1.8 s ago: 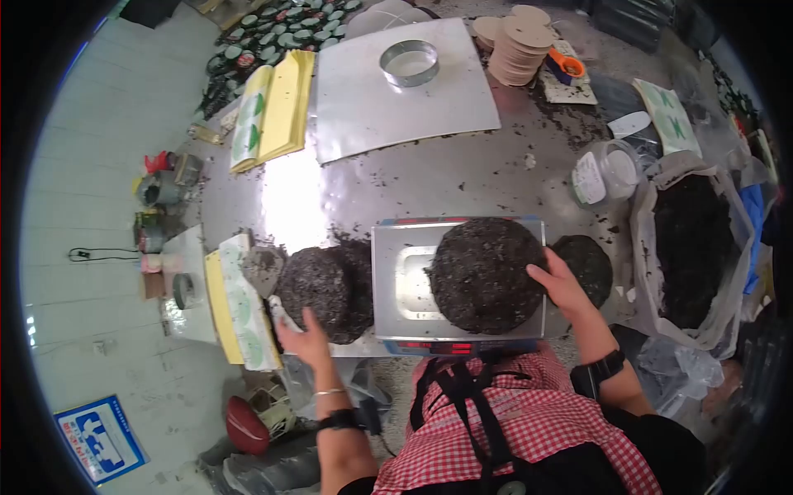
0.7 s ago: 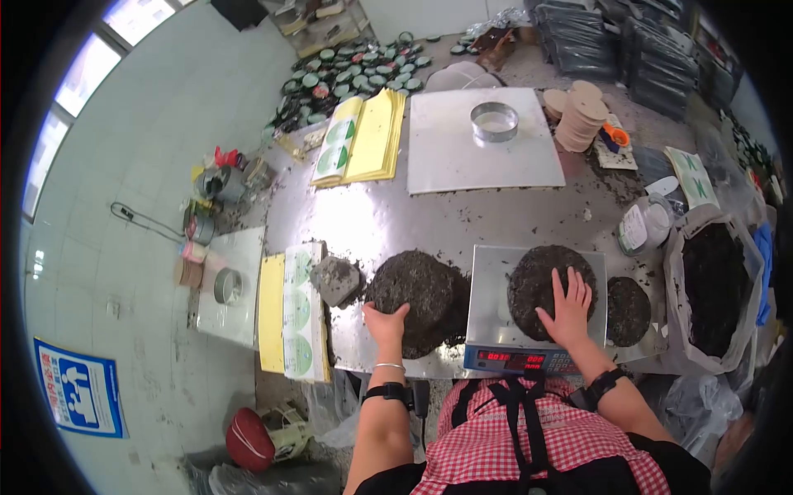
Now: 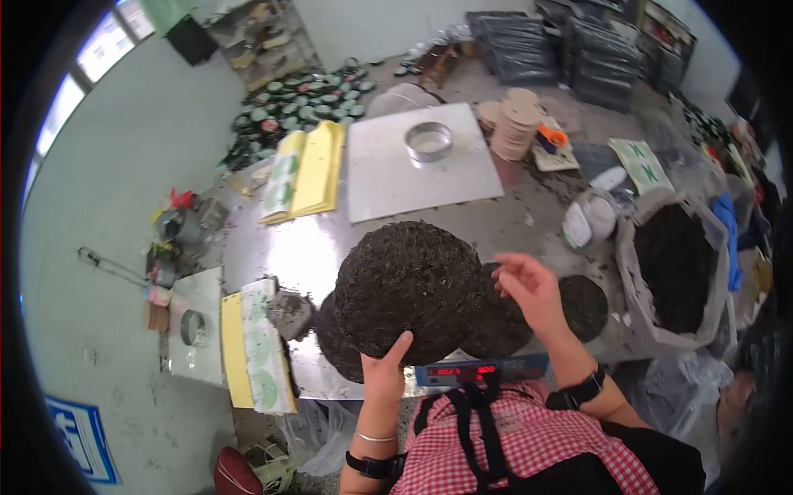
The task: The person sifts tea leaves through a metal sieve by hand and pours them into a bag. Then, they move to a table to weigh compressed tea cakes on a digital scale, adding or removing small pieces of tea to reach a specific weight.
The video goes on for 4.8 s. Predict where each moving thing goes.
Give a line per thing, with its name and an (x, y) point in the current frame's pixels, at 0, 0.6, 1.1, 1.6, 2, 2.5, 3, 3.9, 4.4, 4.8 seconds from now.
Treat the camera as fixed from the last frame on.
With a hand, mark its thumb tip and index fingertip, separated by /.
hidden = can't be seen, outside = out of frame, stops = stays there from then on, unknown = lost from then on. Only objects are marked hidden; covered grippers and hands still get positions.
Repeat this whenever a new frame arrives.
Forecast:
dark round tea cake: (498, 316) (509, 300) (591, 302) (595, 307) stops
dark round tea cake: (409, 292) (421, 304) (486, 311) (486, 311) (486, 311) (486, 311) (486, 311) (486, 311) (486, 311) (508, 312)
left hand: (408, 334)/(383, 307) (411, 323)/(423, 312) (449, 335)/(407, 315) (385, 332)/(365, 319) (466, 313)/(440, 284) (509, 340)/(485, 285) (494, 339)/(467, 285) (413, 305)/(393, 290) (408, 294)/(406, 288) (489, 319)/(465, 292)
right hand: (503, 278)/(498, 260) (526, 309)/(541, 267) (591, 303)/(608, 276) (522, 309)/(521, 302) (523, 305)/(522, 299) (561, 292)/(563, 288) (475, 310)/(486, 290) (602, 299)/(607, 291) (571, 308)/(572, 300) (537, 305)/(559, 281)

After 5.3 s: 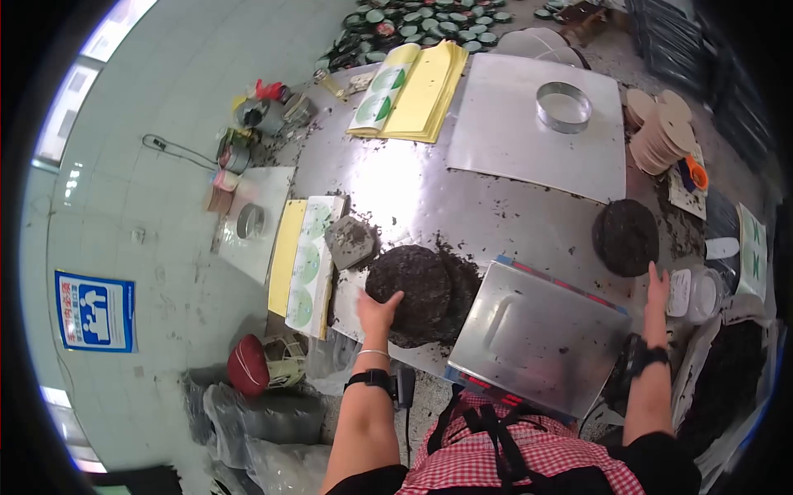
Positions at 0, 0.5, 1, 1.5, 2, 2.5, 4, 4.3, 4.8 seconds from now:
dark round tea cake: (408, 286) (406, 289) (415, 284) (411, 288) (409, 323) (478, 333) hidden hidden hidden
dark round tea cake: hidden hidden hidden hidden (387, 302) (373, 305) (544, 347) stops
left hand: (390, 290)/(348, 284) (399, 301)/(365, 292) (396, 295)/(367, 290) (393, 294)/(370, 278) (421, 391)/(399, 328) (328, 319)/(337, 305) (393, 343)/(386, 328) (388, 343)/(386, 329) (471, 321)/(471, 305)
right hand: (648, 268)/(662, 271) (500, 350)/(505, 332) (481, 368)/(489, 354) (490, 381)/(495, 366) (403, 380)/(426, 316) (502, 352)/(510, 327) (564, 366)/(601, 343) (604, 403)/(635, 392) (576, 409)/(602, 392)

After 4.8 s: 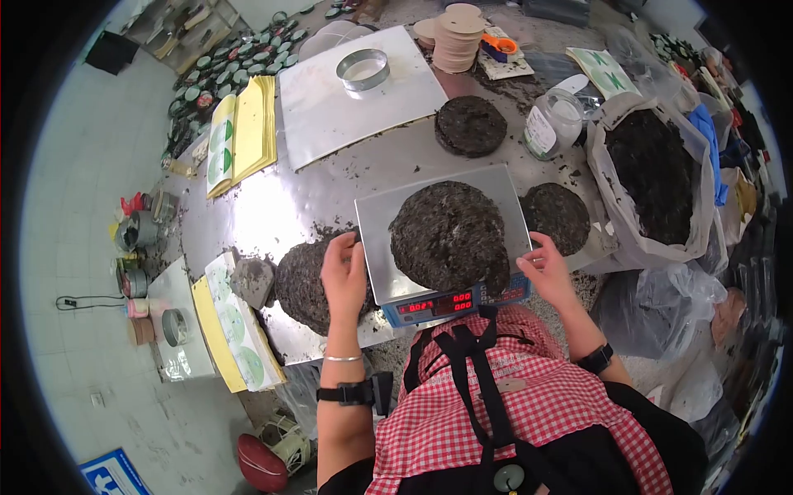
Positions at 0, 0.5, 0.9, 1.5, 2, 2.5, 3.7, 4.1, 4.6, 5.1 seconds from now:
dark round tea cake: (447, 236) (447, 236) (447, 236) (447, 236) (450, 231) (433, 213) (408, 155) stops
left hand: (360, 246)/(353, 236) (421, 252)/(391, 229) (408, 250)/(371, 228) (352, 250)/(338, 242) (425, 250)/(388, 231) (418, 225)/(393, 218) (294, 303)/(267, 312) (301, 301)/(281, 308) (299, 299)/(280, 308) (291, 298)/(288, 305)
right hand: (519, 262)/(530, 234) (503, 238)/(520, 198) (562, 182)/(558, 172) (504, 269)/(531, 232) (482, 243)/(503, 211) (469, 206)/(485, 187) (457, 165)/(469, 155) (431, 150)/(437, 151) (444, 156)/(456, 161) (338, 295)/(329, 276)

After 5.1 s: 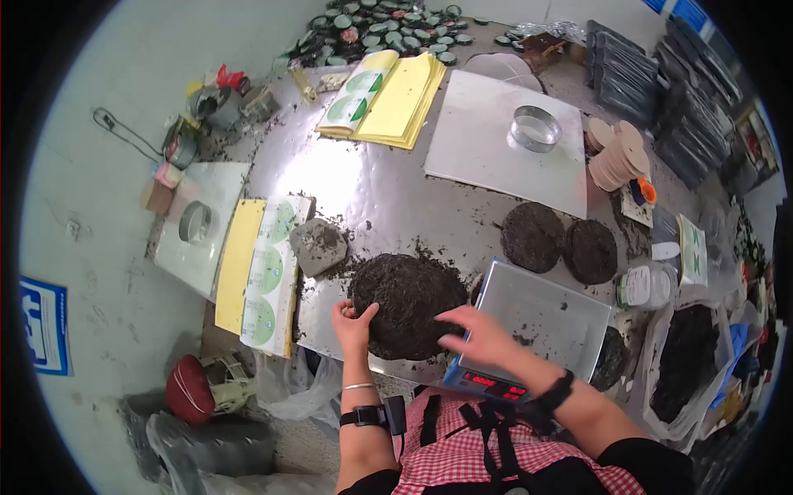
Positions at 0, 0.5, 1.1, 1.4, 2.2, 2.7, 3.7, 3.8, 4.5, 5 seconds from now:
dark round tea cake: (409, 303) (480, 294) (560, 347) hidden hidden hidden hidden hidden hidden hidden
dark round tea cake: (401, 307) (401, 323) (495, 286) (615, 329) (566, 351) stops
left hand: (370, 302)/(359, 305) (353, 333)/(357, 314) (413, 323)/(426, 287) (566, 333)/(559, 310) (478, 353)/(474, 332) (517, 356)/(509, 325) (543, 382)/(572, 321) (543, 383)/(572, 321) (539, 382)/(582, 337) (550, 380)/(578, 340)
right hand: (443, 343)/(442, 319) (503, 325)/(498, 294) (559, 398)/(554, 378) (625, 372)/(635, 341) (741, 388)/(750, 353) unknown

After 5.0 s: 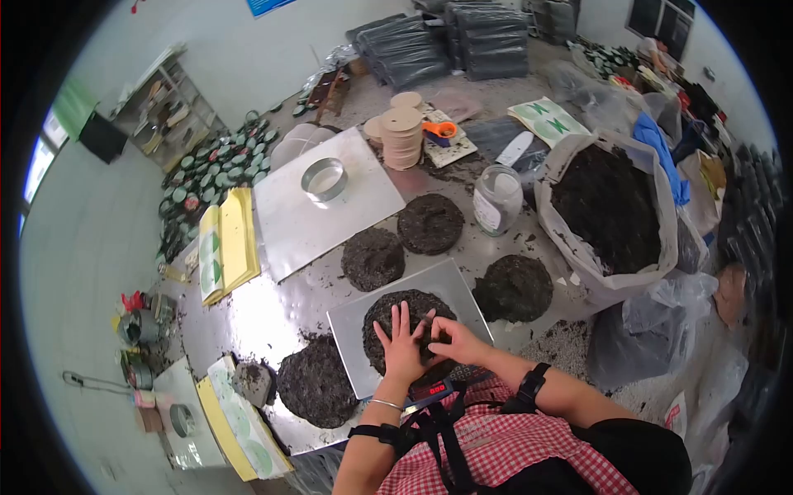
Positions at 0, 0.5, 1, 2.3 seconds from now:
dark round tea cake: (410, 334) (411, 335) (373, 308) (279, 314)
left hand: (442, 358)/(430, 312) (380, 335)/(347, 321) (351, 324)/(345, 318) (325, 399)/(296, 395)
right hand: (431, 346)/(436, 337) (493, 311)/(505, 294) (393, 286)/(393, 256) (353, 397)/(349, 389)

